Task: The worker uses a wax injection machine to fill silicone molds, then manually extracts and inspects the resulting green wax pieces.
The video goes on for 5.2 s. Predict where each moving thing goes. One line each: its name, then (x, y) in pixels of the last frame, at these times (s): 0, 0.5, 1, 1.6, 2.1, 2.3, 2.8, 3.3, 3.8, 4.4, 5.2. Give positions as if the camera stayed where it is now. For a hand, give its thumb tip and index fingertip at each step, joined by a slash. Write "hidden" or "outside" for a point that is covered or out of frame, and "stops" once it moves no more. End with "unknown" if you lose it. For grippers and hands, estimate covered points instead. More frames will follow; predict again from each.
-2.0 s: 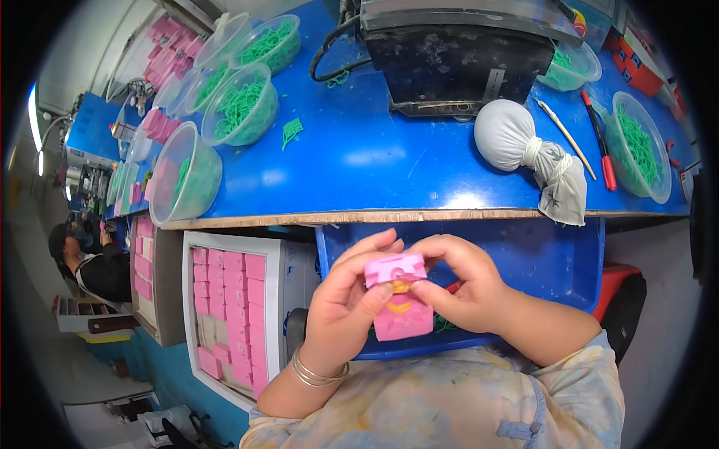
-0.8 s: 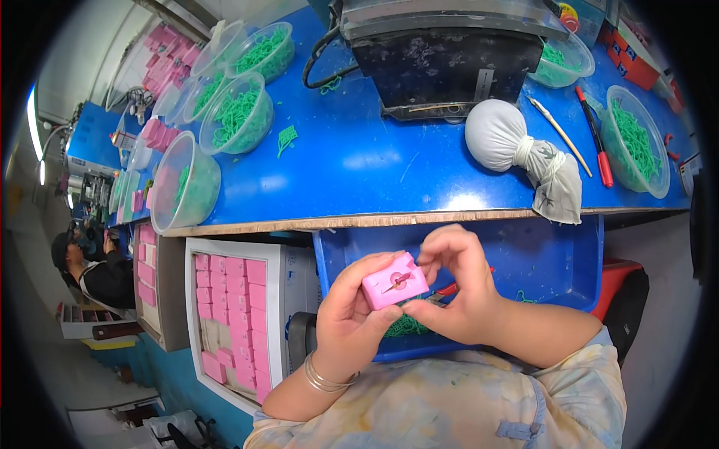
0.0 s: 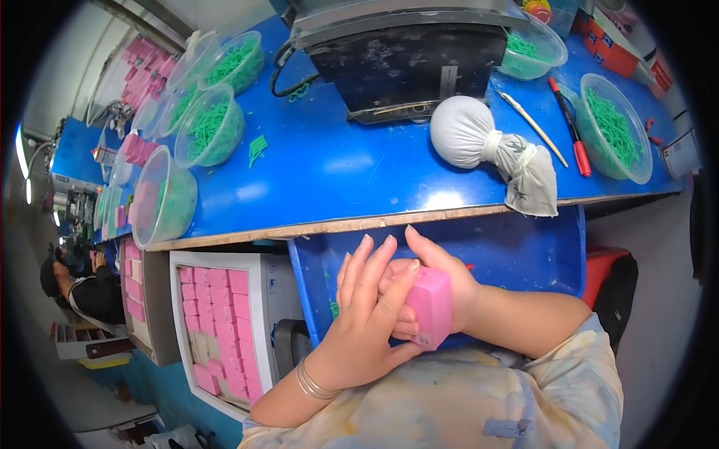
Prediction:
pink silicone mold: (428, 305) (396, 286) (269, 282) (214, 307) (325, 167) (364, 246) (412, 414) (450, 205) outside hidden hidden
pink silicone mold: hidden hidden outside (430, 107) (345, 154) (322, 168) (322, 168) (322, 168) (342, 156) (337, 157) (330, 160)
clear plastic plate: (404, 13) (404, 13) (404, 13) (418, 192) (378, 296) (392, 292) (452, 374) (438, 309) (413, 34) outside outside
left hand: (425, 341)/(421, 268) (406, 312)/(380, 251) (253, 303)/(288, 261) (262, 333)/(200, 270) (350, 209)/(300, 132) (388, 297)/(346, 230) (390, 420)/(392, 443) (323, 243)/(279, 221) (375, 173)/(320, 129) (367, 166)/(314, 125) (359, 164)/(305, 126)
right hand: (412, 230)/(401, 293) (381, 293)/(359, 259) (491, 37)/(424, 63) (495, 277)/(429, 207) (430, 344)/(388, 314) (430, 350)/(393, 313) (437, 391)/(414, 376) (519, 350)/(459, 291) (564, 71)/(448, 36) (486, 3)/(450, 23) outside/(426, 23)

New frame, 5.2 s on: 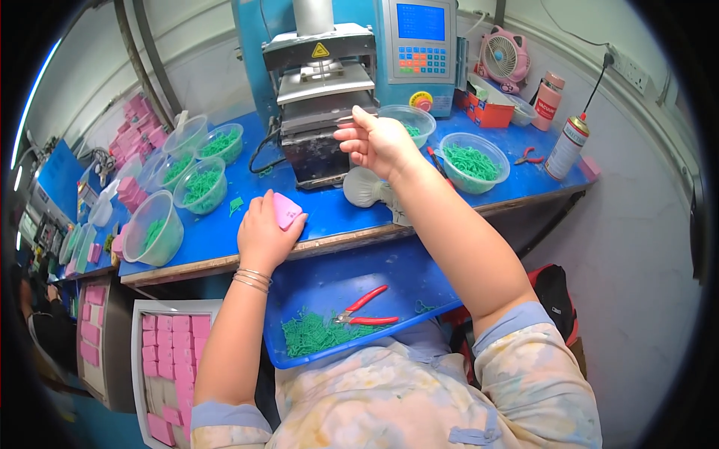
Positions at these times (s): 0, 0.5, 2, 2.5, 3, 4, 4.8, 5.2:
pink silicone mold: (284, 210) (286, 210) (176, 416) (164, 375) stops
pink silicone mold: (172, 415) (172, 415) hidden (249, 332) (298, 346) (266, 326) (311, 320) (296, 324)
clear plastic plate: (326, 113) (326, 114) (313, 121) stops
pink mold core with yellow tip: hidden hidden hidden hidden (305, 334) (341, 231) stops
left hand: (302, 218)/(268, 192) (302, 218)/(268, 192) (171, 415)/(162, 409) (271, 354)/(240, 318) (324, 355)/(302, 325) (244, 329)/(256, 307) (333, 349)/(275, 298) (295, 336)/(278, 301)
right hand: (356, 108)/(341, 126) (352, 103)/(348, 128) (377, 104)/(372, 125) (291, 353)/(288, 327) (304, 337)/(320, 345) (354, 233)/(342, 252) (318, 301)/(301, 311) (316, 310)/(300, 325)

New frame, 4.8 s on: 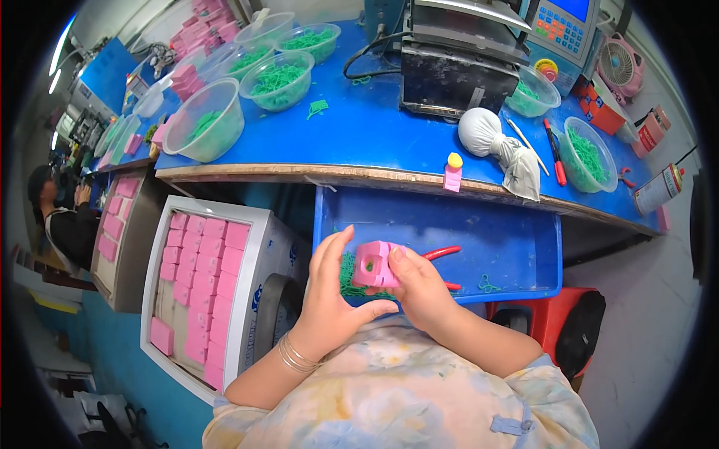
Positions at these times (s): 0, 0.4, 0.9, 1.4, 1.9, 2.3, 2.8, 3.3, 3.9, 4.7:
pink silicone mold: (377, 266) (360, 268) (312, 271) (341, 293) (344, 290) (343, 290) (357, 273) (346, 273) (356, 281) (355, 284)
green wax ring: hidden hidden (295, 258) (342, 281) (351, 280) (344, 281) hidden hidden hidden (356, 285)
left hand: (390, 306)/(344, 230) (358, 284)/(344, 233) (250, 265)/(314, 236) (302, 246)/(341, 245) (311, 238)/(354, 245) (308, 240)/(348, 253) (378, 291)/(364, 242) (348, 263)/(348, 237) (337, 259)/(351, 237) (326, 255)/(351, 235)
right hand: (393, 247)/(366, 251) (387, 256)/(360, 267) (354, 297)/(365, 286) (351, 302)/(355, 269) (368, 272)/(364, 276) (369, 266)/(368, 270) (366, 281)/(371, 273) (370, 281)/(372, 257) (363, 293)/(362, 286) (368, 286)/(371, 283)

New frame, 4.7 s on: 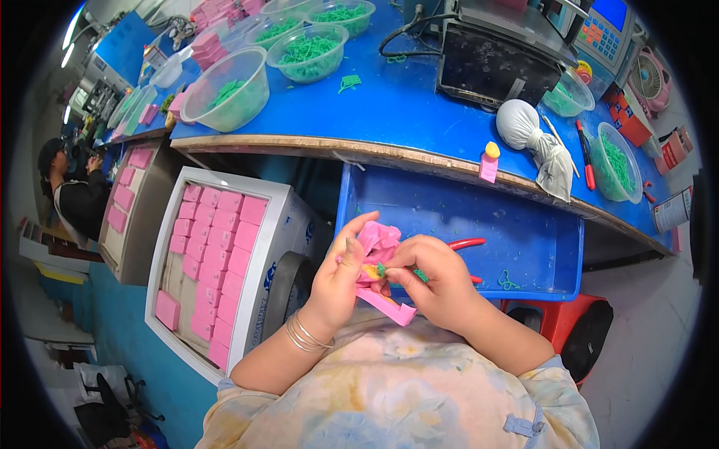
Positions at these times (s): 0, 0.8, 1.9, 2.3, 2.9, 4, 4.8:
pink silicone mold: (380, 269) (379, 268) (390, 96) stops
green wax ring: (381, 271) (379, 272) (430, 209) (420, 222) (404, 276) (410, 266) (408, 265)
left hand: (354, 236)/(378, 217) (363, 248)/(366, 209) (396, 107)/(373, 74) (425, 245)/(412, 197) (405, 267)/(406, 263) unknown
right hand: (393, 272)/(397, 270) (396, 282)/(394, 271) (445, 230)/(429, 205) (435, 246)/(434, 220) (421, 242)/(419, 233) (427, 273)/(422, 265) (426, 268)/(420, 264)

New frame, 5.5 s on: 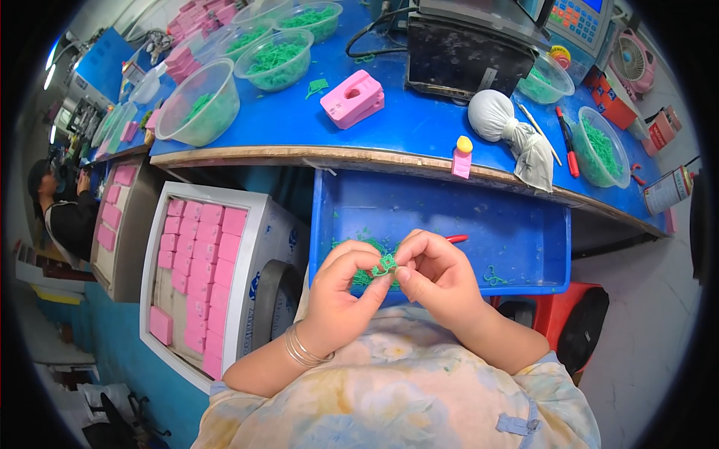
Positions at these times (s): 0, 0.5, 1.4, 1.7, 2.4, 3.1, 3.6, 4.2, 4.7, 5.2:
pink silicone mold: (352, 99) (352, 99) (352, 99) (352, 99) (352, 99) (352, 99) (352, 99) (352, 99) (363, 101) (342, 258)
pink mold core with yellow tip: (462, 157) (462, 157) (462, 157) (462, 157) (462, 157) (462, 157) (459, 139) (446, 170) (449, 162) (397, 322)
green wax ring: (384, 266) (392, 274) (391, 288) (391, 289) (393, 286) (392, 280) hidden hidden hidden hidden
left hand: (387, 278)/(383, 271) (376, 277)/(375, 267) (373, 287)/(380, 279) (374, 288)/(379, 279) (376, 284)/(378, 280) (380, 289)/(381, 278) (243, 69)/(247, 76) (279, 39)/(273, 50) (366, 132)/(345, 93) (288, 188)/(357, 209)
right hand: (397, 274)/(398, 264) (398, 278)/(403, 266) (397, 288)/(398, 275) (396, 287)/(397, 274) (399, 283)/(399, 271) (393, 289)/(404, 270) (452, 150)/(467, 131) (432, 199)/(436, 153) (437, 188)/(452, 143) (387, 327)/(393, 305)

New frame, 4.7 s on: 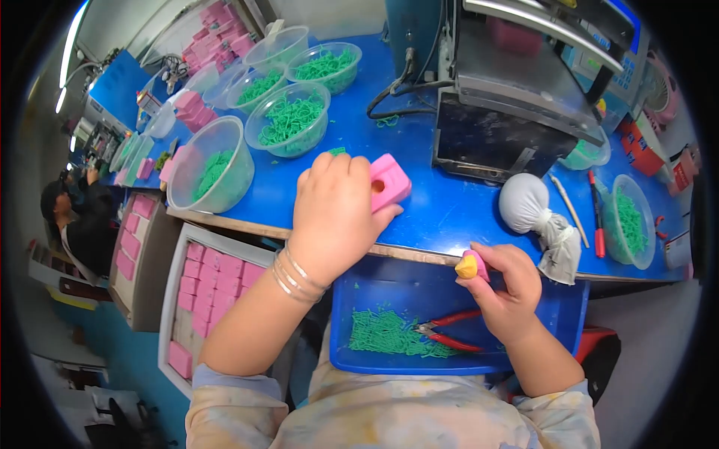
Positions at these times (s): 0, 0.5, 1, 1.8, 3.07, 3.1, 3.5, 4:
pink silicone mold: (384, 184) (356, 369) (382, 367) (414, 382) (422, 368) (420, 372) (407, 384) (407, 378)
pink mold core with yellow tip: (471, 266) (400, 423) (417, 389) (432, 376) (421, 376) (420, 375) (406, 379) (405, 373)
left hand: (387, 215)/(365, 172) (307, 294)/(374, 320) (350, 312)/(399, 329) (395, 358)/(416, 343) (418, 366)/(407, 356) (417, 366)/(405, 355) (404, 361)/(403, 343) (406, 351)/(405, 345)
right hand: (456, 282)/(477, 241) (395, 413)/(401, 401) (408, 391)/(415, 375) (449, 373)/(450, 362) (424, 359)/(430, 345) (423, 362)/(430, 347) (406, 384)/(398, 368) (402, 384)/(400, 365)

